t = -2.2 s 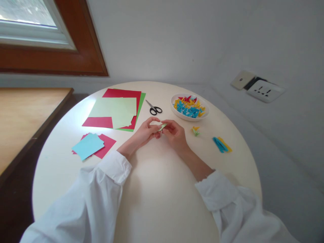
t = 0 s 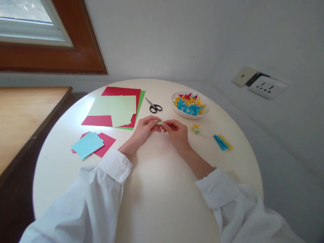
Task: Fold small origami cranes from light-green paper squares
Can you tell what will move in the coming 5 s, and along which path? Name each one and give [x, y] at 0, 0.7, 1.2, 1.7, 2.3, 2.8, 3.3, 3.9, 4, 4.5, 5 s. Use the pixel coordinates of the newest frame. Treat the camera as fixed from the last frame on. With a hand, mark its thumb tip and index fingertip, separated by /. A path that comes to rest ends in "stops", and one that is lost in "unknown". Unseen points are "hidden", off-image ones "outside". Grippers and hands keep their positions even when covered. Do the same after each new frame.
left hand: [160, 121]/[160, 121] [163, 123]/[161, 122] [164, 126]/[162, 122] [163, 124]/[162, 123] [163, 124]/[162, 124] [164, 125]/[162, 124] [161, 125]/[161, 123] [167, 128]/[162, 123] [166, 127]/[161, 121] [169, 124]/[161, 134] [168, 123]/[161, 132]
right hand: [162, 124]/[163, 124] [163, 124]/[164, 123] [163, 124]/[163, 124] [163, 123]/[164, 124] [162, 124]/[163, 125] [163, 124]/[164, 125] [163, 123]/[167, 116] [164, 120]/[168, 132] [163, 121]/[168, 132] [162, 121]/[166, 133] [163, 120]/[164, 131]

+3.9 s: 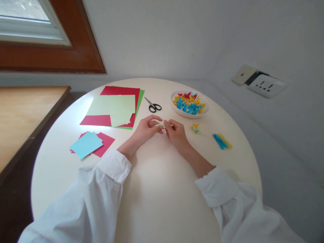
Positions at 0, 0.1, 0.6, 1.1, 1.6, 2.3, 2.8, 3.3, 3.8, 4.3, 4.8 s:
left hand: [166, 127]/[162, 122] [165, 126]/[161, 121] [168, 123]/[161, 133] [168, 122]/[160, 131] [167, 125]/[159, 132] [160, 118]/[156, 123] [166, 127]/[163, 124] [160, 121]/[159, 121] [161, 123]/[160, 124] stops
right hand: [163, 120]/[167, 131] [163, 120]/[168, 131] [162, 120]/[166, 132] [162, 119]/[164, 131] [161, 120]/[165, 131] [164, 120]/[171, 130] [164, 117]/[168, 129] [165, 121]/[168, 124] [161, 123]/[165, 123] [162, 123]/[164, 123] [160, 124]/[160, 123]

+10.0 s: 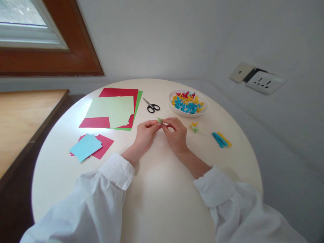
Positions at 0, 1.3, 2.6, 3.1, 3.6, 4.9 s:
right hand: [163, 124]/[160, 122] [159, 124]/[161, 124] [160, 124]/[161, 124] [159, 124]/[160, 126] [155, 126]/[157, 128] [154, 128]/[158, 133]

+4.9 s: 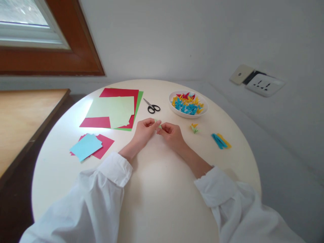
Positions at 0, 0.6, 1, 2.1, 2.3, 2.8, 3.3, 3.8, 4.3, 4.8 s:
left hand: [162, 121]/[158, 126] [160, 119]/[153, 130] [163, 123]/[159, 130] [160, 120]/[157, 126] [161, 121]/[155, 127] [161, 123]/[161, 123] [159, 125]/[159, 123] [160, 124]/[158, 116] [162, 126]/[161, 123] [162, 124]/[159, 124]
right hand: [154, 128]/[158, 133] [153, 130]/[154, 134] [155, 128]/[157, 134] [159, 125]/[161, 126] [159, 127]/[160, 125] [160, 128]/[159, 125] [160, 130]/[158, 126] [159, 128]/[159, 127] [160, 125]/[162, 125] [161, 124]/[161, 124]

